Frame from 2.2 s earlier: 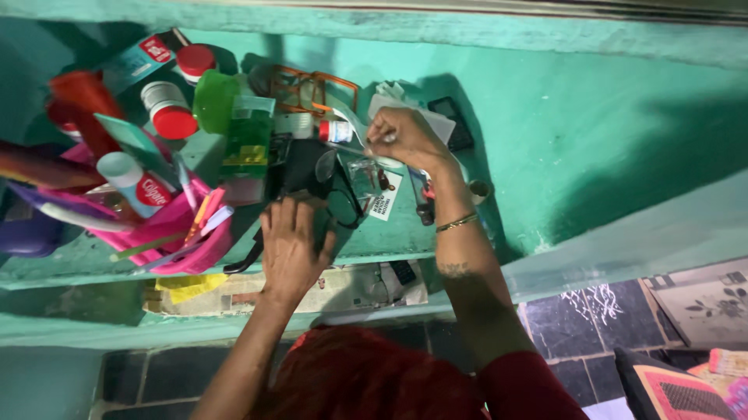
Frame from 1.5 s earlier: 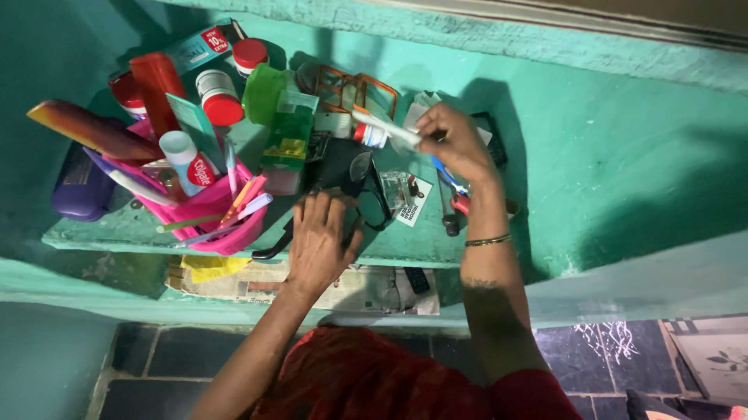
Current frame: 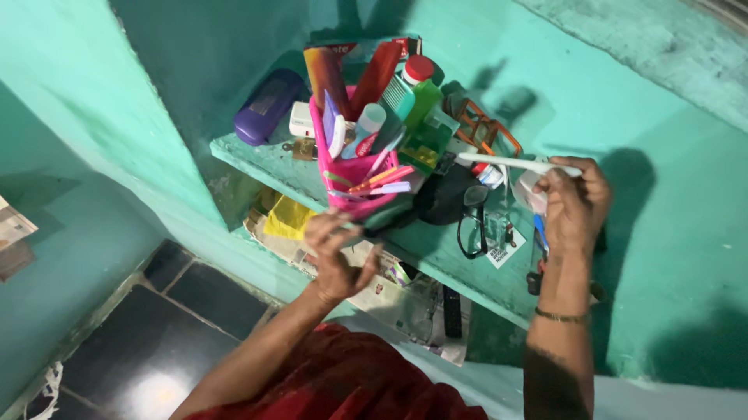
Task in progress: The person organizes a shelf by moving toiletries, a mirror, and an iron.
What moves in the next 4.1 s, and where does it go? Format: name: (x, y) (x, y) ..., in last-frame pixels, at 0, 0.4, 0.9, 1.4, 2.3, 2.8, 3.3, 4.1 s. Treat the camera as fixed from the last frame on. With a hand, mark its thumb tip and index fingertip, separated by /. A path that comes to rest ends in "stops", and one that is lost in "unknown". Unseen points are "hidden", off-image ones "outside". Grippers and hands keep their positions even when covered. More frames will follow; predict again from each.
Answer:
white toothbrush: (517, 165) (404, 180) (338, 190) (353, 195) stops
blue and white toothbrush: (541, 233) (541, 233) (541, 233) (541, 233) (541, 233) (541, 233) (541, 233) (639, 260)
translucent white plastic box: (535, 190) (535, 190) (535, 190) (535, 190) (567, 219) (540, 212) (531, 205) (524, 203)
left hand: (379, 244)/(358, 227) (351, 220)/(309, 184) (345, 217)/(302, 175) (343, 220)/(297, 176) (505, 309)/(513, 290) (558, 271)/(568, 249) (557, 266)/(572, 256) (562, 231)/(589, 219)
right hand: (555, 172)/(560, 161) (426, 187)/(432, 167) (339, 195)/(332, 181) (364, 213)/(362, 175) (607, 247)/(632, 232) (628, 245)/(634, 233) (694, 262)/(702, 251) (635, 239)/(639, 231)

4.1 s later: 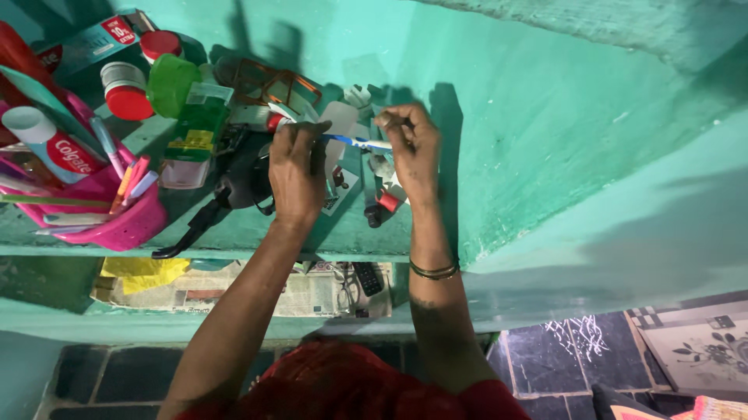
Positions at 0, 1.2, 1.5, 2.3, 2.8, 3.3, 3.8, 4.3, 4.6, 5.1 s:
blue and white toothbrush: (356, 141) (404, 97) (401, 108) (409, 124) (397, 126) (343, 129) (102, 149) (34, 174) outside outside
left hand: (316, 146)/(325, 124) (352, 203)/(354, 188) (342, 177)/(344, 163) (340, 167)/(330, 161) (322, 211)/(307, 195) (111, 259)/(11, 253) (119, 247)/outside (111, 257)/outside (104, 258)/outside (109, 256)/outside
right hand: (388, 121)/(386, 112) (395, 116)/(403, 109) (387, 123)/(416, 95) (423, 110)/(413, 100) (402, 114)/(402, 111) (331, 128)/(342, 108) (59, 160)/(57, 138) outside outside outside

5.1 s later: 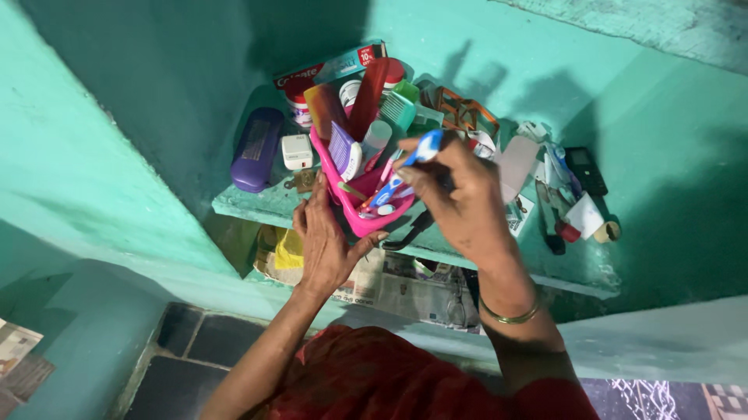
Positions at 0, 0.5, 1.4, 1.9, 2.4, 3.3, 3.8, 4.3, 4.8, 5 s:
blue and white toothbrush: (403, 173) (365, 195) (366, 185) stops
black-handled knife: (549, 222) (549, 222) (549, 222) (549, 222) (549, 222) (541, 188) (524, 199) (523, 180) (563, 237) (576, 235)
small white tube with red cap: (581, 219) (581, 219) (581, 219) (581, 219) (581, 219) (582, 225) (586, 227) (601, 223) (578, 220) (578, 220)
left hand: (386, 238)/(321, 179) (384, 238)/(319, 178) (385, 234)/(325, 180) (392, 259)/(351, 241) (531, 280)/(537, 256) (599, 217)/(612, 200) (588, 206)/(600, 190) (588, 205)/(615, 195) (616, 254)/(642, 247) (600, 260)/(641, 258)
right hand: (407, 169)/(408, 144) (367, 198)/(363, 173) (467, 196)/(480, 170) (520, 219)/(529, 197) (660, 216)/(693, 199) (621, 227)/(635, 205) (612, 232)/(626, 210) (630, 217)/(662, 194) (638, 231)/(661, 213) (640, 237)/(645, 223)

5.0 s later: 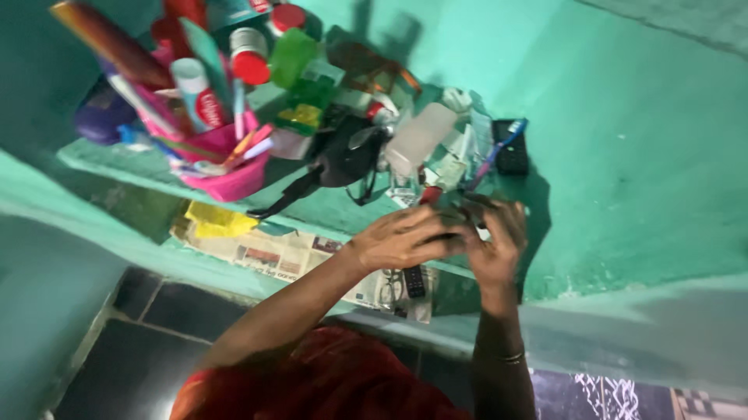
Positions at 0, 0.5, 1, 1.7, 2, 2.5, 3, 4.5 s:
black-handled knife: (465, 213) (499, 206) (481, 178) (251, 147) (233, 150) (280, 142) stops
small white tube with red cap: (431, 196) (431, 196) (431, 196) (431, 196) (431, 196) (431, 196) (431, 196) (528, 220)
left hand: (435, 242)/(463, 242) (443, 236)/(449, 201) (273, 225)/(222, 210) (185, 195)/(88, 160) (168, 194)/(87, 157) (196, 238)/(191, 225) (297, 313)/(303, 302) (508, 236)/(523, 203)
right hand: (457, 219)/(467, 204) (493, 205)/(524, 198) (449, 178)/(522, 184) (185, 141)/(138, 93) (182, 141)/(118, 87) (207, 259)/(194, 212) (293, 277)/(295, 250) (607, 238)/(591, 212)

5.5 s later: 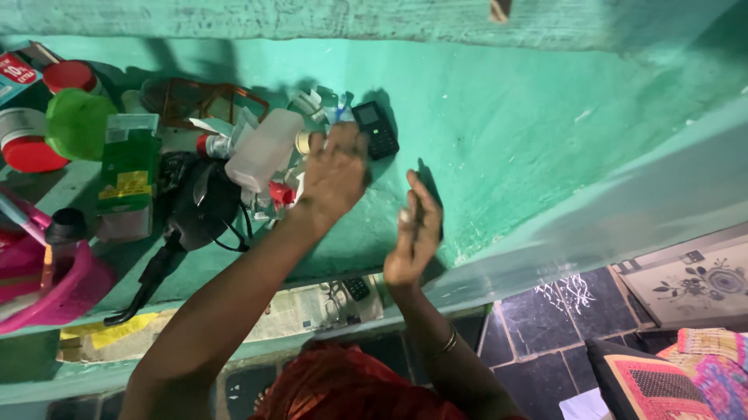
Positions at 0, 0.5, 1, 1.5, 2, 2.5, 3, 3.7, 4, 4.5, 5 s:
purple and blue toothbrush: (340, 114) (331, 123) (303, 153) (303, 153) (303, 153) (303, 153) (303, 153) (303, 153) (303, 153) (287, 144) (275, 137)
black keypad mobile phone: (375, 129) (345, 98) (322, 96) (326, 99) (327, 71) (331, 73) (344, 94) (383, 156) (375, 152) stops
small white tube with red cap: (288, 191) (271, 194) stops
small tape roll: (305, 142) hidden hidden hidden hidden hidden hidden (281, 127) stops
small rectangular mirror: (344, 174) (344, 174) (344, 174) (344, 174) (355, 169) (336, 174) (310, 179) stops
left hand: (358, 164)/(358, 139) (327, 129)/(332, 109) (306, 107)/(295, 77) (313, 118)/(307, 92) (309, 100)/(317, 80) (305, 102)/(318, 86) (325, 114)/(337, 98) (368, 178)/(374, 161) (373, 191)/(385, 173) (339, 142)/(329, 127) (302, 146)/(284, 124)
right hand: (407, 214)/(419, 185) (392, 203)/(411, 173) (391, 206)/(403, 175) (382, 206)/(398, 173) (345, 175)/(380, 137) (288, 154)/(290, 129) (387, 129)/(388, 120) (406, 150)/(410, 141) (400, 149)/(404, 138) (405, 151)/(407, 143) (347, 164)/(344, 156)

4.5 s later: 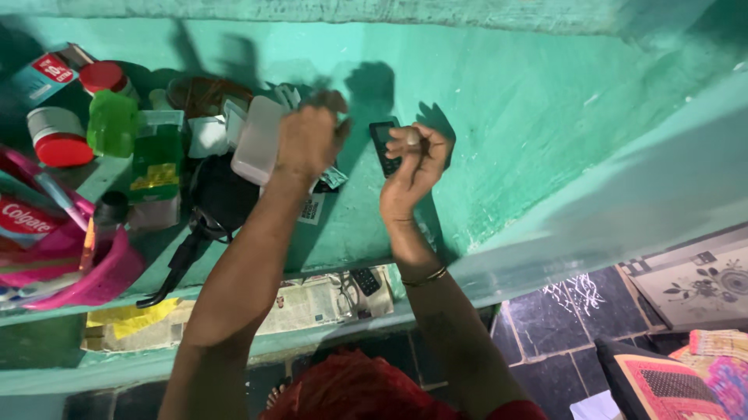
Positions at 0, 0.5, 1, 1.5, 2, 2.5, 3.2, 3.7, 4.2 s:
purple and blue toothbrush: (310, 116) (299, 112) (314, 119) (315, 126) (280, 264) (143, 372) outside outside outside
left hand: (350, 131)/(340, 117) (314, 136)/(296, 114) (303, 104)/(304, 97) (310, 140)/(296, 121) (281, 280)/(268, 259) (202, 340)/(187, 330) outside outside outside
right hand: (415, 137)/(417, 130) (358, 152)/(356, 144) (312, 182)/(317, 175) (336, 154)/(338, 150) (328, 165)/(329, 158) (245, 283)/(236, 256) outside outside outside

